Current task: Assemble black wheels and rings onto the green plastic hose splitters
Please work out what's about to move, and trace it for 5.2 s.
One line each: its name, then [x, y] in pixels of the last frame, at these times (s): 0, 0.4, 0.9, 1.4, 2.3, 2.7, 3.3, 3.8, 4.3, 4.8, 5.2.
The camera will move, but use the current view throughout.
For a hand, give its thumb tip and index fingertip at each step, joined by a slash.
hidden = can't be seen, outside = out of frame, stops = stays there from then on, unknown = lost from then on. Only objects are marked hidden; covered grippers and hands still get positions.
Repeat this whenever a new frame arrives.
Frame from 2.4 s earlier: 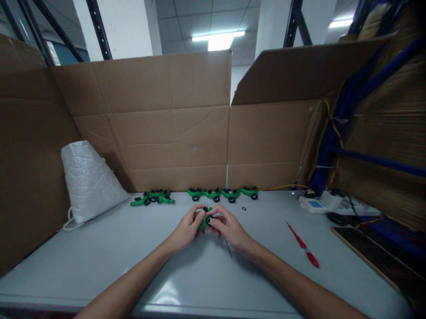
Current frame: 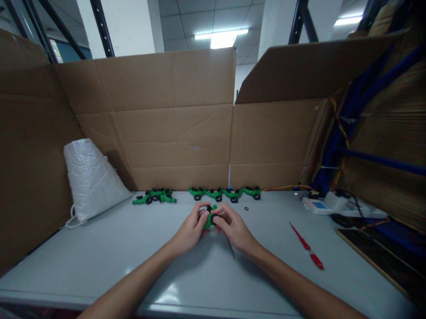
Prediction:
left hand: [209, 212]/[211, 207] [208, 211]/[210, 207] [204, 209]/[210, 207] [205, 209]/[210, 207] [204, 205]/[207, 200] [206, 208]/[204, 199] [212, 219]/[207, 212] [213, 223]/[211, 220] stops
right hand: [212, 217]/[215, 217] [211, 219]/[211, 216] [211, 220]/[206, 219] [212, 218]/[208, 218] [212, 218]/[206, 219] [214, 212]/[212, 209] [216, 211]/[213, 208] [213, 213]/[210, 212] [213, 215]/[210, 214] stops

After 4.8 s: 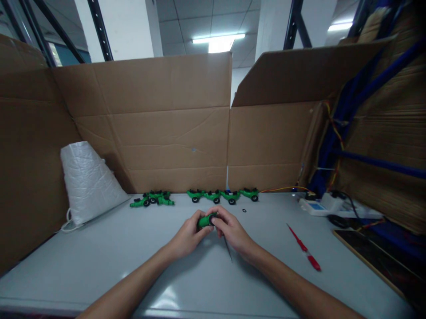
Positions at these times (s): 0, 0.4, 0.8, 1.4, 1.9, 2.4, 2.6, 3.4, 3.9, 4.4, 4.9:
right hand: [212, 219]/[208, 217] [212, 220]/[208, 219] [213, 216]/[210, 209] [211, 217]/[208, 215] [211, 218]/[208, 215] [210, 217]/[208, 215] [210, 217]/[206, 213] [212, 217]/[206, 214] [210, 219]/[205, 216] stops

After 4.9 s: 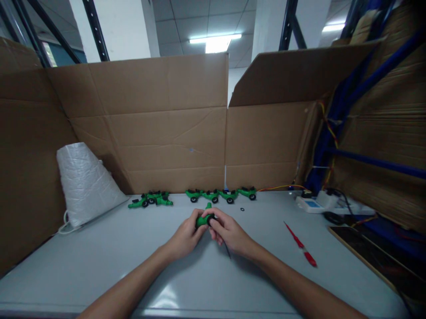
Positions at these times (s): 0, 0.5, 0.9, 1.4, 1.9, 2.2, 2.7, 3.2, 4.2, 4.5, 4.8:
left hand: [207, 226]/[208, 219] [207, 224]/[209, 217] [209, 224]/[209, 217] [206, 218]/[207, 216] [205, 218]/[206, 211] [206, 218]/[207, 213] [207, 219]/[203, 228] [211, 224]/[204, 232] [204, 229]/[209, 218] [204, 228]/[205, 224] [203, 228]/[205, 223]
right hand: [208, 220]/[203, 218] [209, 217]/[205, 215] [209, 216]/[204, 214] [215, 211]/[212, 207] [215, 212]/[214, 214] [215, 215]/[213, 213] [213, 221]/[210, 212] [214, 220]/[212, 214] [212, 217]/[213, 215] stops

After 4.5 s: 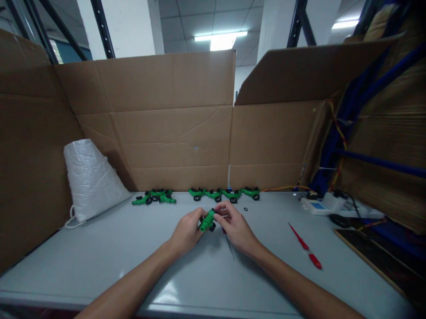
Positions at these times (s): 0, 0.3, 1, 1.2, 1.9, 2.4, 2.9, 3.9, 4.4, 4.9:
right hand: [215, 215]/[217, 213] [215, 215]/[217, 212] [216, 217]/[215, 210] [215, 216]/[215, 210] [215, 215]/[216, 204] [215, 216]/[215, 200] [216, 218]/[217, 206] [216, 218]/[216, 209] stops

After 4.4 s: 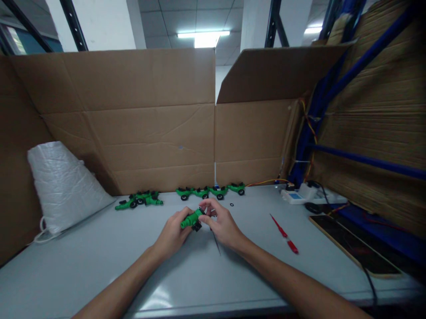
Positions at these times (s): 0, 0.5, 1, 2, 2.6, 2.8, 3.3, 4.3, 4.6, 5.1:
green hose splitter with black wheels: [193, 218] [192, 220] [193, 220] [193, 220] [193, 218] [192, 214] [191, 213] [196, 210] stops
left hand: [189, 227]/[195, 221] [189, 228]/[195, 222] [189, 228]/[196, 220] [191, 227]/[196, 221] [191, 226]/[196, 221] [195, 221]/[195, 218] [197, 220]/[198, 214] [195, 215]/[196, 214] [195, 216]/[195, 211] [195, 216]/[196, 211]
right hand: [202, 217]/[201, 208] [202, 218]/[202, 209] [202, 218]/[202, 210] [203, 218]/[202, 210] [202, 214]/[206, 210] [203, 212]/[204, 210] [204, 212]/[202, 206] [203, 218]/[200, 210] [203, 219]/[204, 224] [200, 216]/[204, 225]

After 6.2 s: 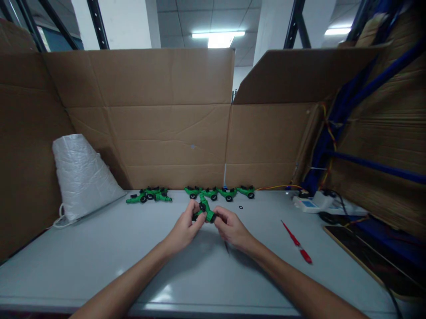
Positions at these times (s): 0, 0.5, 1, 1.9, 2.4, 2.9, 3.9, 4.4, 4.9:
green hose splitter with black wheels: [206, 211] [206, 210] [204, 212] [200, 213] [203, 212] [202, 213] [188, 204] [190, 210] [197, 218]
left hand: [206, 213]/[201, 216] [206, 216]/[201, 218] [205, 213]/[200, 216] [199, 204]/[203, 216] [204, 209]/[204, 217] [207, 213]/[205, 219] [192, 204]/[193, 197] [199, 209]/[198, 206] [206, 220]/[206, 216]
right hand: [212, 217]/[214, 222] [213, 220]/[213, 225] [211, 220]/[211, 227] [211, 220]/[210, 216] [210, 222]/[210, 211] [210, 219]/[212, 216] [231, 208]/[229, 209] [226, 215]/[225, 215] [215, 215]/[217, 213]

